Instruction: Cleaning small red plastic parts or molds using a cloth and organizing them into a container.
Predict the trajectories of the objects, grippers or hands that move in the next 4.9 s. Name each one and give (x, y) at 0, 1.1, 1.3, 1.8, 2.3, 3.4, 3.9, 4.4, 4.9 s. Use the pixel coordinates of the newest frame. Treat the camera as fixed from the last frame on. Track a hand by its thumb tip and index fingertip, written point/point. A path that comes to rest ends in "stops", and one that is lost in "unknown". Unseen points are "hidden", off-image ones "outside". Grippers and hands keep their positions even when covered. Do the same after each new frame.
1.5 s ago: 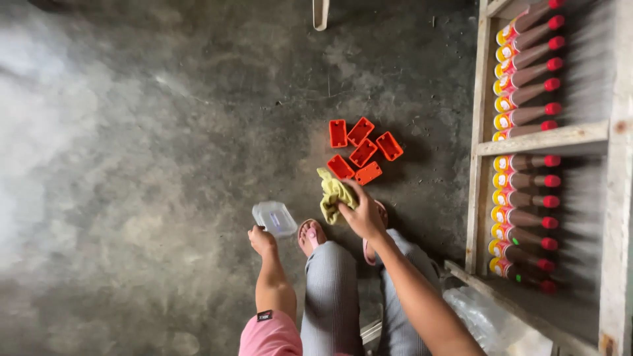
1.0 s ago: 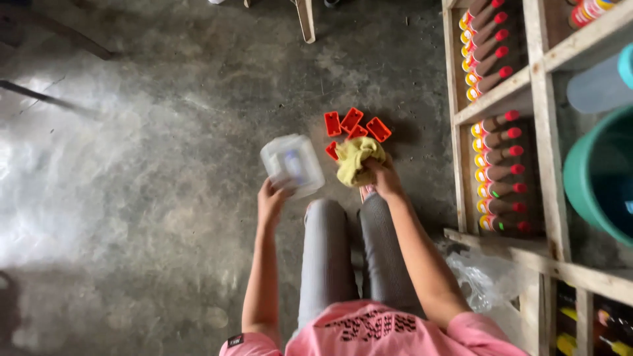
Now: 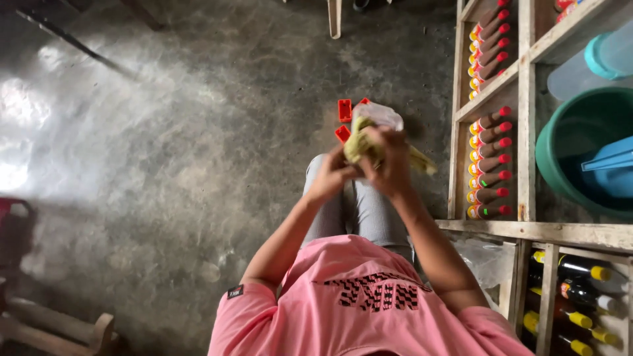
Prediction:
clear plastic lid with blue handle: (377, 127) (312, 135) (323, 158) (316, 153) (306, 146) (258, 144) (269, 135) (283, 138) (285, 130)
yellow cloth: (364, 145) (304, 159) (319, 155) (323, 169) (313, 165) (341, 145) (307, 187) (346, 135) (316, 144)
left hand: (359, 173)/(361, 146) (309, 183)/(308, 170) (328, 189)/(321, 167) (313, 173)/(314, 162) (300, 167)/(305, 162) (245, 172)/(236, 165) (245, 156)/(244, 149) (247, 153)/(256, 147) (265, 156)/(263, 148)
right hand: (360, 150)/(364, 134) (306, 187)/(300, 166) (324, 158)/(314, 141) (329, 173)/(319, 155) (303, 174)/(307, 164) (343, 138)/(341, 120) (301, 188)/(284, 153) (340, 136)/(351, 113) (314, 140)/(307, 121)

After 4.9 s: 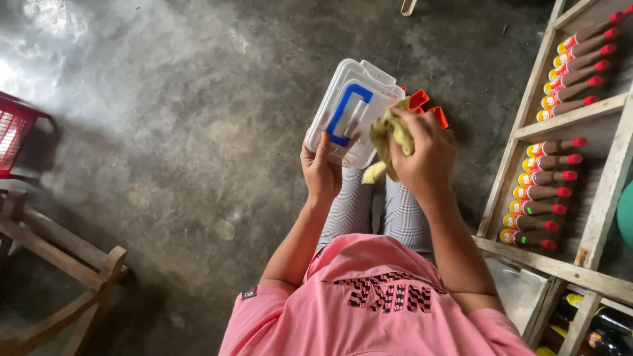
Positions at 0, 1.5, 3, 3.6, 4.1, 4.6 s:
clear plastic lid with blue handle: (354, 114) (372, 143) (364, 174) (381, 165) (373, 184) (394, 188)
yellow cloth: (391, 138) (398, 136) (403, 167) (429, 174) (404, 204) (468, 181)
left hand: (326, 137)/(326, 127) (361, 169)/(368, 149) (361, 191)/(364, 189) (342, 180)/(338, 168) (328, 182)/(341, 151) (360, 192)/(340, 138)
right hand: (388, 133)/(389, 111) (403, 129)/(403, 113) (402, 157)/(413, 131) (440, 160)/(452, 141) (411, 193)/(426, 177) (462, 177)/(460, 163)

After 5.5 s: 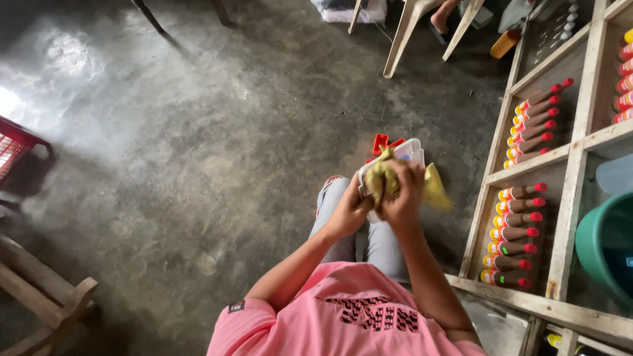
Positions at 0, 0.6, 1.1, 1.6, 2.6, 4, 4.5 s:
clear plastic lid with blue handle: (392, 170) (402, 167) (489, 192) outside outside hidden hidden
yellow cloth: (384, 179) (407, 177) (498, 242) (484, 260) (483, 214) (371, 127) (391, 102)
left hand: (368, 202)/(374, 169) (381, 188)/(387, 156) (463, 183)/(470, 174) outside (486, 205)/(491, 196) (341, 120)/(363, 134) (331, 91)/(353, 100)
right hand: (380, 173)/(385, 162) (413, 178)/(416, 159) (504, 243)/(515, 234) (489, 263)/(499, 250) (496, 204)/(499, 204) (391, 128)/(389, 124) (442, 111)/(437, 107)

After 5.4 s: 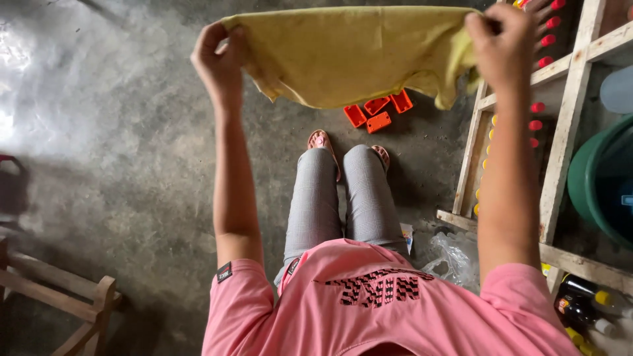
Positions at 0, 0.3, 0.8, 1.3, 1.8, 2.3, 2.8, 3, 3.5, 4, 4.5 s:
yellow cloth: (348, 53) (354, 95) (342, 95) (362, 137) (355, 84) (348, 68) (308, 86) (289, 99) (282, 111) (321, 110) (337, 118)
small red plastic tray: (355, 116) (355, 116) (355, 116) (355, 116) (355, 116) (355, 116) (355, 116) (355, 116) (349, 116) (346, 111) (340, 102)
left hand: (240, 32)/(236, 25) (365, 88)/(339, 47) (293, 69)/(275, 46) (337, 80)/(331, 55) (348, 85)/(348, 76) (325, 74)/(338, 70) (297, 87)/(292, 89) (279, 97)/(274, 98) (272, 109)/(267, 110) (313, 102)/(323, 100) (318, 116)/(324, 114)
right hand: (471, 21)/(475, 27) (375, 54)/(373, 37) (390, 71)/(391, 59) (405, 76)/(386, 79) (362, 60)/(364, 26) (352, 53)/(350, 47) (362, 123)/(363, 119) (356, 125)/(357, 120) (353, 124)/(354, 121) (347, 89)/(354, 90) (362, 90)/(351, 89)

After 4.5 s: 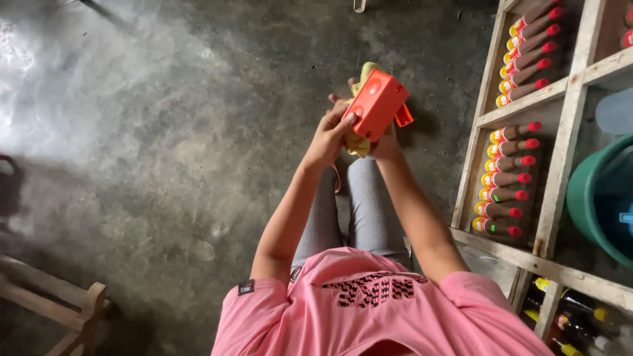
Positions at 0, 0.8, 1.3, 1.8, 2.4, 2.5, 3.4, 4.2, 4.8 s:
yellow cloth: (360, 124) (339, 87) (329, 91) (322, 107) (328, 114) (309, 127) (318, 119) (364, 109) (357, 129)
small red plastic tray: (375, 105) (337, 120) (319, 121) (325, 139) (313, 138) (313, 139) (309, 145) (334, 127) (337, 109)
left hand: (356, 116)/(361, 115) (340, 128)/(342, 128) (311, 132)/(322, 126) (321, 148)/(318, 126) (331, 149)/(317, 137) (334, 151)/(318, 140) (282, 113)/(295, 111) (337, 119)/(324, 124) (311, 107)/(340, 110)
right hand: (387, 98)/(376, 97) (341, 96)/(334, 84) (332, 105)/(330, 90) (310, 120)/(313, 103) (314, 125)/(317, 126) (303, 130)/(309, 128) (312, 130)/(316, 109) (362, 98)/(361, 112) (340, 131)/(357, 121)

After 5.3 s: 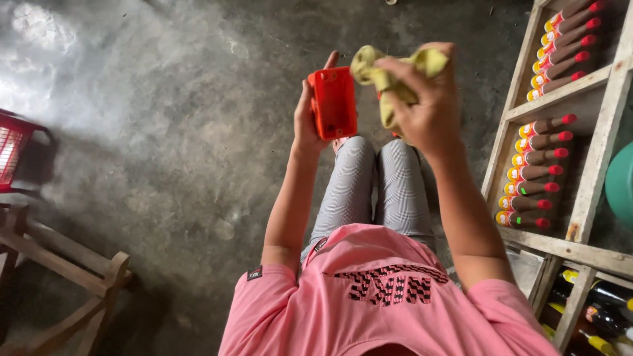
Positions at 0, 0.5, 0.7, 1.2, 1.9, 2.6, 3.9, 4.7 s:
yellow cloth: (394, 77) (351, 93) (331, 102) (312, 110) (325, 95) (323, 145) (313, 139) (314, 136)
small red plastic tray: (333, 103) (328, 99) (319, 98) (305, 101) (304, 98) (292, 116) (260, 140) (287, 142)
left hand: (309, 81)/(334, 57) (311, 80)/(320, 53) (298, 81)/(311, 54) (270, 81)/(294, 53) (278, 77)/(294, 51) (280, 112)/(289, 86) (258, 138)/(234, 113) (284, 132)/(264, 105)
right hand: (387, 88)/(384, 62) (366, 101)/(345, 80) (343, 101)/(331, 93) (325, 111)/(312, 108) (317, 100)/(317, 96) (307, 125)/(305, 119) (316, 129)/(306, 116) (306, 136)/(304, 123)

